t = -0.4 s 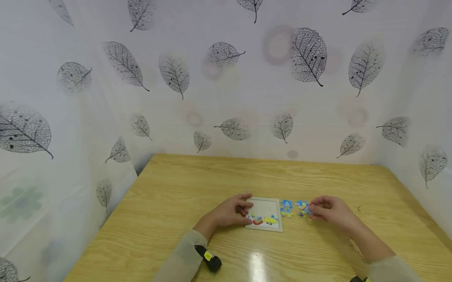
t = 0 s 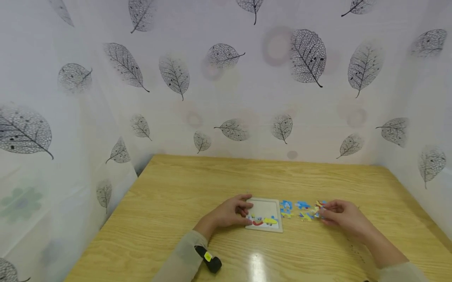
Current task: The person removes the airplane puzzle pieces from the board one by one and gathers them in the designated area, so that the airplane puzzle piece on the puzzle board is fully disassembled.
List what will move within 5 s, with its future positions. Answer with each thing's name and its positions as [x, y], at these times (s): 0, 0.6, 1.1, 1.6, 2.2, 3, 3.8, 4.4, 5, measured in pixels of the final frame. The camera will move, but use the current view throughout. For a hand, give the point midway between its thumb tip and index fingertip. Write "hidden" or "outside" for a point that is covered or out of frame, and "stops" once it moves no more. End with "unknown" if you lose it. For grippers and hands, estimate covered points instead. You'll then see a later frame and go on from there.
blue puzzle piece with yellow and red details: [318, 212] [324, 217] hidden hidden hidden [325, 218] stops
white corner puzzle piece with red patch: [253, 220] [253, 220] [253, 220] [253, 220] [253, 220] [253, 220] [250, 219] [253, 219] [266, 217]
right hand: [321, 213] [327, 217] [320, 214] [301, 216] [281, 214] [252, 219] [252, 218] [254, 215] [269, 214]

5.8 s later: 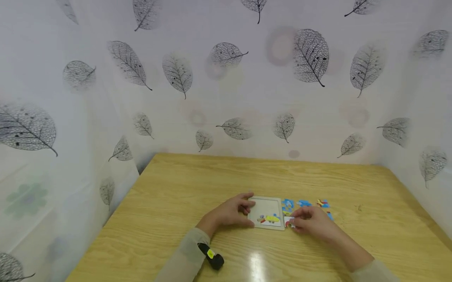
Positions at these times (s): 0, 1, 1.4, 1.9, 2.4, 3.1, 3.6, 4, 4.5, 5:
white edge puzzle piece with red and yellow fuselage: [264, 219] [264, 219] [264, 219] [264, 219] [263, 219] [263, 219] [269, 217] [277, 219] [294, 222] [308, 226]
right hand: [290, 222] [289, 224] [282, 217] [268, 220] [267, 220] [268, 219] [273, 216] [281, 218] [297, 221] [311, 226]

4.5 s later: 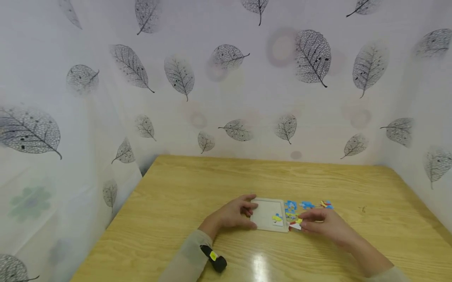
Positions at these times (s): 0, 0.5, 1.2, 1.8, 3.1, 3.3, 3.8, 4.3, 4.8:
white edge puzzle piece with red and yellow fuselage: [297, 223] [311, 228] [312, 227] hidden hidden hidden hidden hidden [308, 227]
white corner puzzle piece with yellow wing: [278, 219] [278, 219] [278, 219] [278, 219] [277, 219] [278, 219] [283, 219] [296, 220] [315, 224]
right hand: [300, 223] [314, 228] [315, 227] [300, 221] [276, 221] [278, 220] [282, 215] [297, 218] [316, 222]

